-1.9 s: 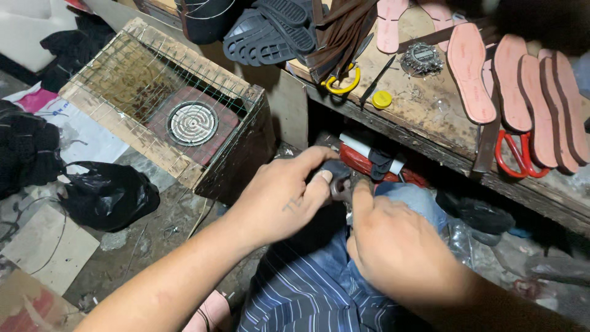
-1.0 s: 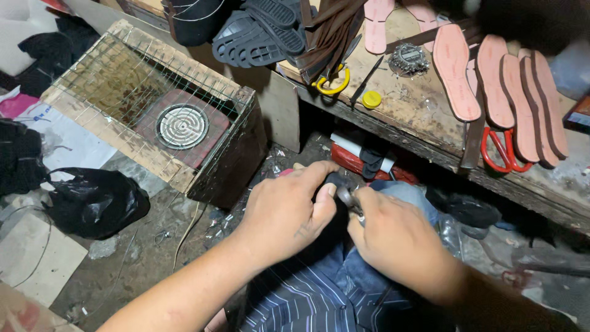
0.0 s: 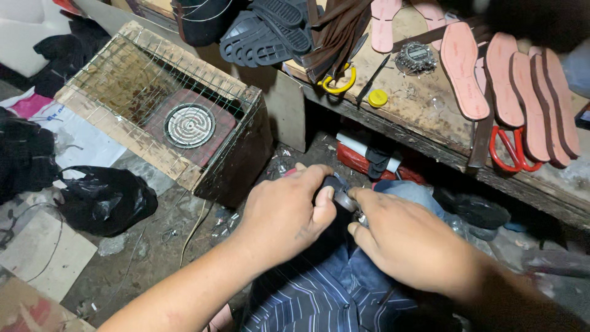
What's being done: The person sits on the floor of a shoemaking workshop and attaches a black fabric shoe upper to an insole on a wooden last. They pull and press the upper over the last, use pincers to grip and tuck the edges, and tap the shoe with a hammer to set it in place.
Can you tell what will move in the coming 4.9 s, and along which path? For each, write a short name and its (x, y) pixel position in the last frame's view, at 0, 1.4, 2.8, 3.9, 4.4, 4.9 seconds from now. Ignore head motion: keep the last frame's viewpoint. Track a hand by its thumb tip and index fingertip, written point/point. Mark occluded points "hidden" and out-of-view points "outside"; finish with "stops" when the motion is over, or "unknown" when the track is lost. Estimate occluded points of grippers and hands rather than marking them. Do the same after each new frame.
black shoe upper on wooden last: (330, 187) (323, 195) (319, 194) (317, 192) (320, 191) (311, 191)
metal pincers with gray handles: (351, 207) (348, 231) (335, 231) (325, 235) (336, 221) (316, 228)
left hand: (329, 194)/(328, 175) (321, 205)/(324, 184) (315, 199)/(315, 182) (311, 197)/(313, 178) (320, 205)/(319, 179) (299, 192)/(302, 180)
right hand: (355, 231)/(355, 200) (345, 253)/(335, 243) (329, 251)/(327, 231) (316, 250)/(307, 238) (325, 225)/(331, 211) (307, 255)/(306, 241)

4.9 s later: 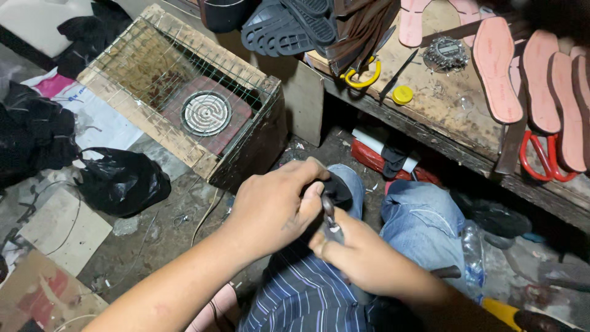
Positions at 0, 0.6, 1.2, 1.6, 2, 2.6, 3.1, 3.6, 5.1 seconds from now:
black shoe upper on wooden last: (332, 189) (337, 190) (321, 189) (326, 187) (329, 176) (337, 189) (340, 186) (334, 185) (317, 189)
metal pincers with gray handles: (332, 226) (345, 224) (319, 246) (340, 235) (362, 190) (347, 236) (355, 222) (348, 229) (322, 241)
left hand: (320, 189)/(323, 177) (335, 204)/(336, 185) (312, 192)/(302, 179) (319, 188)/(309, 174) (328, 177)/(312, 165) (332, 200)/(320, 178) (343, 207)/(333, 185) (332, 208)/(333, 192) (306, 203)/(297, 186)
right hand: (322, 253)/(321, 238) (335, 233)/(337, 219) (320, 260)/(296, 248) (333, 242)/(322, 228) (341, 194)/(354, 177) (343, 241)/(326, 228) (346, 235)/(351, 219) (339, 241)/(335, 230) (306, 232)/(292, 229)

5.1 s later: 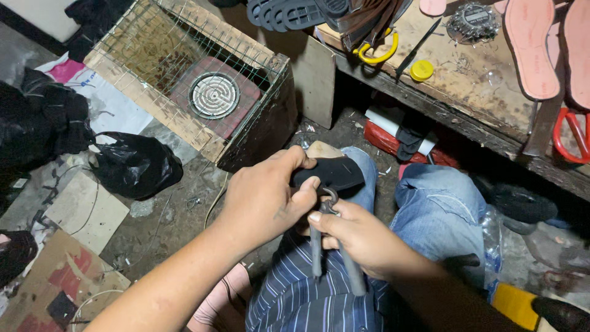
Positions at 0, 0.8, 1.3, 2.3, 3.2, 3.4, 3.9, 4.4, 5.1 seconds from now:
black shoe upper on wooden last: (327, 172) (319, 174) (318, 175) (306, 174) (383, 203) (379, 200) (384, 195) (392, 194) (327, 174)
metal pincers with gray handles: (332, 226) (319, 207) (317, 206) (307, 252) (329, 256) stops
wooden-handled hammer: (460, 264) (460, 264) (460, 264) (460, 264) (448, 240) (445, 226) (433, 252) (383, 197) (417, 238)
left hand: (316, 187)/(306, 169) (306, 192)/(285, 178) (307, 191)/(282, 179) (280, 183)/(253, 173) (351, 205)/(347, 186) (349, 203)/(344, 188) (352, 197)/(346, 183) (351, 195)/(343, 181) (321, 163)/(318, 141)
right hand: (316, 217)/(302, 214) (313, 221)/(313, 209) (312, 215)/(317, 212) (319, 277)/(317, 239) (438, 285)/(442, 258) (434, 268)/(435, 260) (407, 250)/(412, 237) (392, 234)/(402, 222) (432, 266)/(439, 242)

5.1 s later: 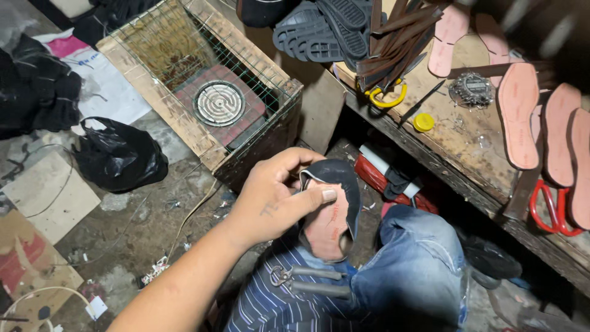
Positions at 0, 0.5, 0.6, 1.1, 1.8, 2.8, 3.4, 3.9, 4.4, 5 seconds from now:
black shoe upper on wooden last: (329, 207) (403, 238) (394, 242) (397, 233) (301, 174) (203, 118) (202, 119) (202, 118) (136, 195) (363, 266)
metal pincers with gray handles: (302, 280) (302, 280) (302, 280) (302, 280) (305, 280) (327, 284) (324, 282) (324, 282) (393, 238) (512, 265)
wooden-handled hammer: (412, 309) outside stops
left hand: (326, 197)/(325, 175) (396, 252)/(406, 216) (384, 246)/(395, 216) (352, 252)/(352, 233) (299, 229)/(269, 174) (207, 148)/(184, 140) (202, 150)/(184, 143) (201, 148)/(183, 143) (133, 214)/(132, 203) (319, 237)/(350, 261)
right hand: (407, 311)/(416, 288) (416, 246)/(433, 224) (428, 239)/(434, 221) (443, 244)/(442, 228) (328, 271)/(331, 243) (347, 302)/(342, 282) (348, 302)/(339, 282) (346, 303)/(337, 280) (368, 275)/(364, 261) (456, 254)/(454, 224)

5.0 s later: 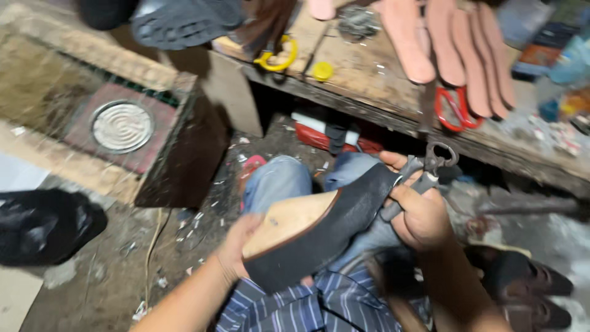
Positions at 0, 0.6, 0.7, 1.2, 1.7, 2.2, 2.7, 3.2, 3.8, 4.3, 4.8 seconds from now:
black shoe upper on wooden last: (313, 229) (355, 195) (357, 189) (336, 192) (341, 216) (348, 194) (346, 192) (337, 208) (347, 182) (335, 199) (349, 179)
metal pincers with gray handles: (419, 175) (418, 179) (412, 168) (418, 199) (421, 215) (414, 194) (409, 191) (408, 210) (399, 192) (389, 197) (379, 192)
left hand: (262, 220)/(301, 229) (341, 218)/(343, 181) (357, 219)/(353, 171) (364, 203)/(367, 168) (376, 226)/(386, 188) (371, 204)/(381, 169) (375, 198)/(390, 167) (379, 213)/(395, 186) (373, 188)/(380, 161) (372, 201)/(384, 170) (372, 191)/(370, 165)
right hand: (389, 182)/(381, 155) (392, 189)/(387, 169) (387, 179)/(384, 167) (407, 214)/(398, 198) (434, 236)/(431, 214) (397, 207)/(415, 195) (398, 205)/(399, 191) (398, 228)/(420, 224) (383, 205)/(384, 199) (383, 213)/(397, 211) (376, 204)/(385, 192)

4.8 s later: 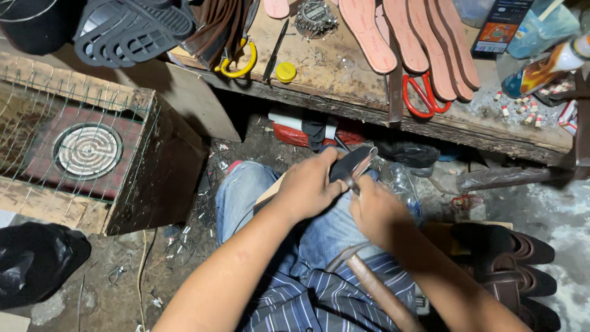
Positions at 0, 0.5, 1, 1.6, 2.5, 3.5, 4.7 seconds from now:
black shoe upper on wooden last: (323, 177) (322, 182) (314, 191) (320, 182) stops
metal pincers with gray handles: (354, 186) (353, 191) (367, 189) (360, 188) (368, 183) stops
left hand: (347, 186)/(342, 161) (342, 182)/(341, 158) (349, 197)/(345, 163) (345, 184)/(346, 155) (352, 176)/(350, 153) (355, 181)/(354, 157) (358, 177)/(356, 160)
right hand: (354, 198)/(361, 184) (359, 208)/(366, 198) (374, 210)/(376, 196) (359, 198)/(366, 188) (358, 183)/(368, 180) (364, 193)/(372, 191) (363, 187)/(372, 184)

